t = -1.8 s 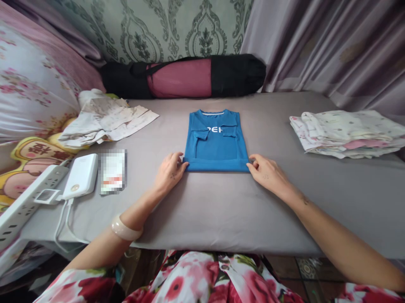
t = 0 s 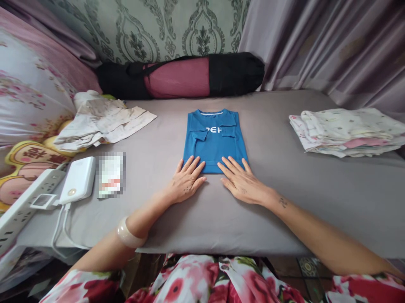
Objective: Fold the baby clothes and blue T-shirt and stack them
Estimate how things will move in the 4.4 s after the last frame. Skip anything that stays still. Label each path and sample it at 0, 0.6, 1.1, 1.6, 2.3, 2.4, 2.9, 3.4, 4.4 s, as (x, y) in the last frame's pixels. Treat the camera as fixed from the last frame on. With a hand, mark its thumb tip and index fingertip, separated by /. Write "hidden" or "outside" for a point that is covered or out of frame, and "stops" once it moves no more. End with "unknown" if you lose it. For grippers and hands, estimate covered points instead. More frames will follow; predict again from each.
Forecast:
blue T-shirt: (215, 141) (214, 142) (215, 142) (215, 142) (217, 141) (215, 139) (216, 141) (218, 161) (216, 143)
left hand: (205, 179)/(205, 163) (198, 170)/(196, 155) (209, 180)/(209, 163) (209, 182)/(212, 168) (205, 169)/(205, 170) (206, 167)/(204, 168) (187, 165)/(195, 161) (183, 187)/(193, 185) (190, 128)/(190, 130)
right hand: (223, 180)/(218, 164) (230, 171)/(229, 156) (217, 181)/(213, 165) (218, 182)/(213, 167) (224, 173)/(218, 166) (230, 169)/(221, 163) (253, 167)/(234, 159) (261, 187)/(245, 184) (240, 126)/(239, 128)

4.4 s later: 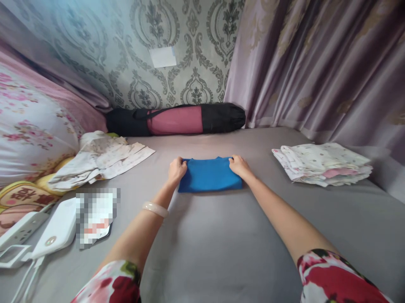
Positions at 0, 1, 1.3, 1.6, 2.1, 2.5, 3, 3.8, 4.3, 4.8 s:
left hand: (185, 161)/(186, 163) (189, 161)/(184, 158) (206, 172)/(200, 163) (207, 177)/(202, 168) (204, 170)/(202, 163) (206, 169)/(204, 162) (199, 168)/(196, 161) (199, 168)/(193, 160) (197, 165)/(190, 158) (195, 166)/(189, 159)
right hand: (230, 159)/(230, 161) (229, 159)/(230, 158) (211, 170)/(213, 161) (210, 175)/(212, 165) (210, 168)/(210, 161) (209, 171)/(207, 162) (203, 172)/(201, 162) (211, 168)/(213, 160) (221, 164)/(225, 156) (221, 164)/(224, 157)

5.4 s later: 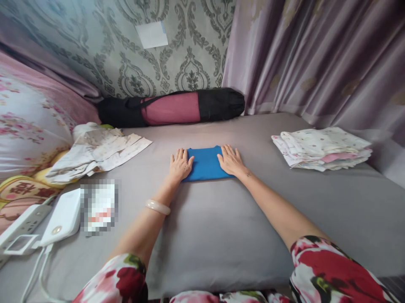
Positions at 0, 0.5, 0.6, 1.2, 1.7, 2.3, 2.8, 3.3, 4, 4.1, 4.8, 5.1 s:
left hand: (193, 158)/(186, 150) (197, 165)/(190, 157) (197, 165)/(190, 156) (173, 165)/(174, 159) (169, 166)/(172, 160) (170, 166)/(171, 160) (168, 166)/(171, 160) (166, 166)/(170, 159) (177, 169)/(177, 161) (180, 170)/(180, 164) (188, 172)/(188, 162) (188, 173)/(188, 163)
right hand: (219, 155)/(222, 147) (217, 160)/(221, 151) (217, 160)/(221, 151) (197, 168)/(201, 158) (185, 163)/(189, 153) (184, 163)/(187, 154) (177, 161)/(180, 152) (173, 170)/(175, 159) (181, 160)/(180, 151) (181, 160)/(180, 152) (192, 156)/(197, 148) (192, 156)/(197, 149)

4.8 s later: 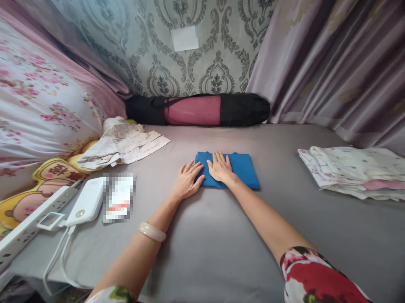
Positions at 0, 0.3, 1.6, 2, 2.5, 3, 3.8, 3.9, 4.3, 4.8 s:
left hand: (204, 176)/(205, 166) (204, 177)/(204, 167) (204, 177)/(205, 168) (204, 176)/(205, 168) (203, 176)/(204, 168) (200, 174)/(202, 167) (202, 175)/(201, 166) (202, 175)/(201, 166) (206, 164)/(203, 162) (207, 156)/(204, 156)
right hand: (209, 160)/(214, 152) (210, 160)/(215, 153) (235, 161)/(240, 154) (237, 163)/(241, 156) (238, 169)/(242, 159) (228, 172)/(230, 162) (209, 180)/(209, 168) (209, 181)/(209, 168) (227, 164)/(228, 155) (236, 159)/(236, 154)

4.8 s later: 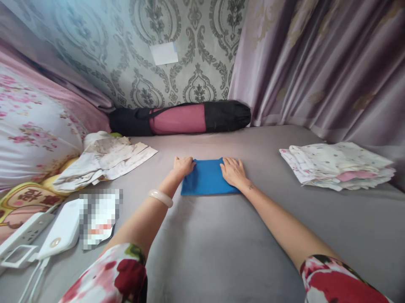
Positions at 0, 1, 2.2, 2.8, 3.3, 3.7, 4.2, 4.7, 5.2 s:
left hand: (194, 163)/(192, 164) (192, 162)/(193, 159) (184, 188)/(193, 184) (200, 179)/(198, 180) (210, 182)/(207, 171) (207, 170)/(207, 165) (208, 169)/(208, 161) (199, 169)/(195, 161) (197, 171)/(194, 163)
right hand: (222, 164)/(222, 159) (227, 160)/(224, 156) (237, 180)/(227, 180) (228, 182)/(220, 183) (213, 178)/(212, 168) (212, 168)/(210, 161) (211, 171)/(209, 161) (205, 166)/(206, 158) (214, 161)/(217, 153)

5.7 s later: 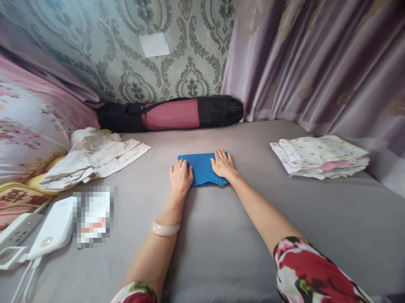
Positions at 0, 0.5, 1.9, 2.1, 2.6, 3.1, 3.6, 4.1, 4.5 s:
left hand: (190, 167)/(189, 161) (187, 177)/(183, 170) (179, 178)/(174, 173) (168, 177)/(168, 174) (160, 180)/(163, 175) stops
right hand: (213, 158)/(216, 152) (218, 159)/(221, 152) (196, 169)/(200, 160) (195, 169)/(199, 159) (170, 175)/(175, 163) (171, 171)/(176, 161) (172, 167)/(178, 158) (171, 163)/(177, 154) (172, 162)/(178, 155)

